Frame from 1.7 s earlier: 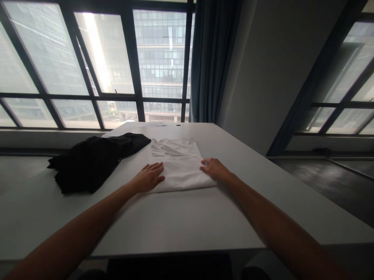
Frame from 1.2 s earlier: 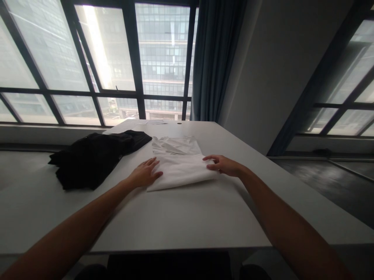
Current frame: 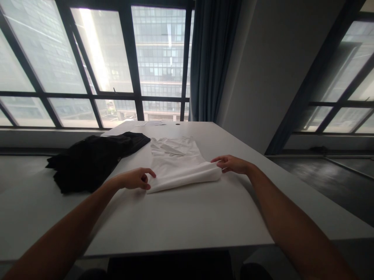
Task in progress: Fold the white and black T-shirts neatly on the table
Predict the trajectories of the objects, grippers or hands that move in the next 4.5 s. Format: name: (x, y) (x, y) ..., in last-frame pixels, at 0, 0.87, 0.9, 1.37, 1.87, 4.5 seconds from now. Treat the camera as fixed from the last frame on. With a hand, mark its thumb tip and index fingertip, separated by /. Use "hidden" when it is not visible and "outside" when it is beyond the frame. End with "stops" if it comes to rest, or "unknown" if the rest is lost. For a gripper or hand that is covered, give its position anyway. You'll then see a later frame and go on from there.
white T-shirt: (179, 165) (182, 175) (181, 174) (181, 174) (181, 173) (176, 182)
left hand: (151, 189)/(154, 180) (154, 194)/(157, 188) (157, 190)/(157, 185) (155, 162)/(154, 158) (169, 174)/(171, 167) (174, 149)/(174, 149)
right hand: (216, 166)/(211, 163) (211, 175)/(213, 174) (208, 172)/(211, 171) (205, 159)/(205, 154) (196, 166)/(196, 158) (181, 135)/(182, 139)

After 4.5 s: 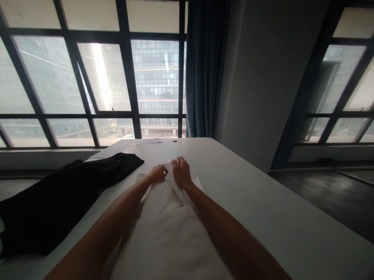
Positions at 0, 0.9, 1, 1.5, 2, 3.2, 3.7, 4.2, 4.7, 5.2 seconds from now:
white T-shirt: (169, 222) (162, 223) (161, 224) (162, 229) (169, 226) (168, 230) (168, 226) (171, 222) (175, 227) (174, 230)
left hand: (168, 173)/(168, 173) (146, 171)/(143, 172) (145, 173)/(144, 173) (161, 170)/(159, 174) (160, 173)/(153, 171) (151, 195)/(160, 184) (150, 178)/(152, 177) (157, 185)/(155, 178) (142, 187)/(144, 179) (117, 261)/(135, 245)
right hand: (174, 160)/(175, 164) (169, 164)/(168, 166) (169, 164)/(169, 166) (155, 178)/(155, 177) (176, 185)/(178, 176) (176, 183)/(179, 175) (175, 182)/(179, 173) (179, 181)/(181, 172) (206, 189)/(203, 182) (220, 224)/(198, 203)

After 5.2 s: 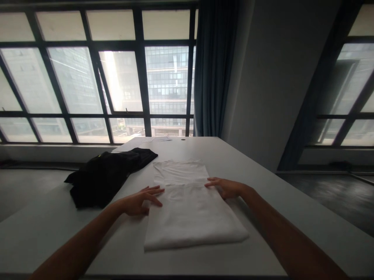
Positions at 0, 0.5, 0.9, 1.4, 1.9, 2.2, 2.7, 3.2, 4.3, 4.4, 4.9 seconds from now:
white T-shirt: (187, 202) (189, 205) (181, 184) (180, 188) (180, 188) (181, 185) (183, 186) (183, 186) (179, 187) (178, 186) (175, 188)
left hand: (149, 216)/(160, 208) (156, 202)/(159, 205) (156, 182)/(154, 175) (158, 197)/(156, 196) (156, 183)/(154, 176) (159, 176)/(157, 171) (161, 173)/(160, 166) (156, 173)/(159, 171) (179, 189)/(179, 180) (182, 195)/(182, 185) (183, 202)/(184, 190)
right hand: (222, 201)/(205, 186) (214, 191)/(212, 192) (204, 177)/(206, 173) (208, 189)/(205, 185) (202, 182)/(199, 175) (202, 180)/(199, 173) (204, 179)/(199, 174) (207, 180)/(203, 179) (192, 188)/(191, 180) (192, 185)/(190, 178) (186, 195)/(183, 188)

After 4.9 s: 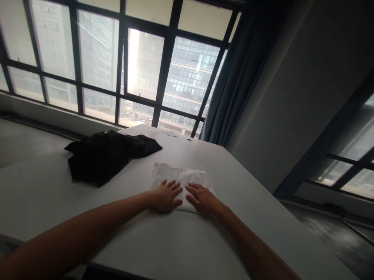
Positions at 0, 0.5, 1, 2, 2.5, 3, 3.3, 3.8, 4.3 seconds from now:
white T-shirt: (182, 187) (183, 208) (183, 206) (205, 193) (256, 214) (298, 231) (302, 234) stops
black Nike T-shirt: (112, 150) (112, 150) (112, 150) (112, 150) (112, 150) (112, 150) (115, 150) (160, 167) (180, 180)
left hand: (183, 203)/(185, 190) (181, 190)/(180, 181) (163, 176)/(160, 170) (153, 168)/(153, 164) (153, 169)/(153, 171) (135, 152)/(134, 149) (120, 156)/(115, 152) (178, 186)/(183, 183) (176, 186)/(175, 185)
right hand: (187, 196)/(184, 188) (189, 192)/(190, 181) (203, 184)/(205, 180) (189, 198)/(189, 185) unknown

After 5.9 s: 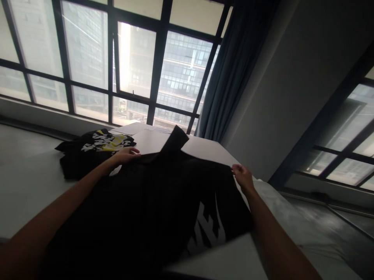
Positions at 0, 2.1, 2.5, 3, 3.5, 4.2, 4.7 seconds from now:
black Nike T-shirt: (164, 206) (169, 181) (174, 183) (170, 182) (168, 180) (169, 181) (177, 178)
left hand: (142, 154)/(139, 154) (162, 182)/(163, 175) (167, 187)/(168, 178) (144, 189)/(151, 172) (123, 175)/(131, 173) (130, 173)/(130, 174) (136, 168)/(131, 169)
right hand: (234, 162)/(235, 164) (208, 170)/(209, 173) (216, 175)/(219, 170) (222, 188)/(218, 182) (241, 200)/(233, 191) (231, 189)/(225, 186) (230, 186)/(233, 186)

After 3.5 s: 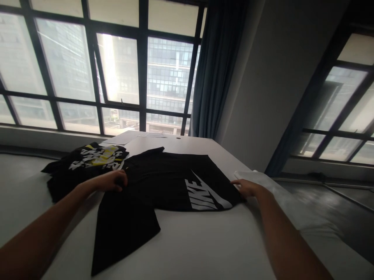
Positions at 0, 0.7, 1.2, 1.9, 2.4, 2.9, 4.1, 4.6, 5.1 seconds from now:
black Nike T-shirt: (164, 187) (163, 188) (172, 183) (169, 178) (171, 180) (173, 185) (173, 172) (173, 173) (174, 175)
left hand: (117, 189)/(125, 185) (123, 186)/(123, 187) (129, 179)/(125, 181) (116, 166)/(117, 172) (120, 170)/(117, 177) (124, 192)/(127, 192) (128, 175)/(117, 180) (129, 172)/(124, 174) (131, 177)/(124, 177)
right hand: (238, 195)/(230, 187) (226, 186)/(220, 184) (226, 182)/(230, 182) (228, 174)/(228, 177) (222, 176)/(226, 179) (237, 188)/(235, 182) (211, 181)/(211, 181) (218, 185)/(217, 186) (222, 188)/(223, 187)

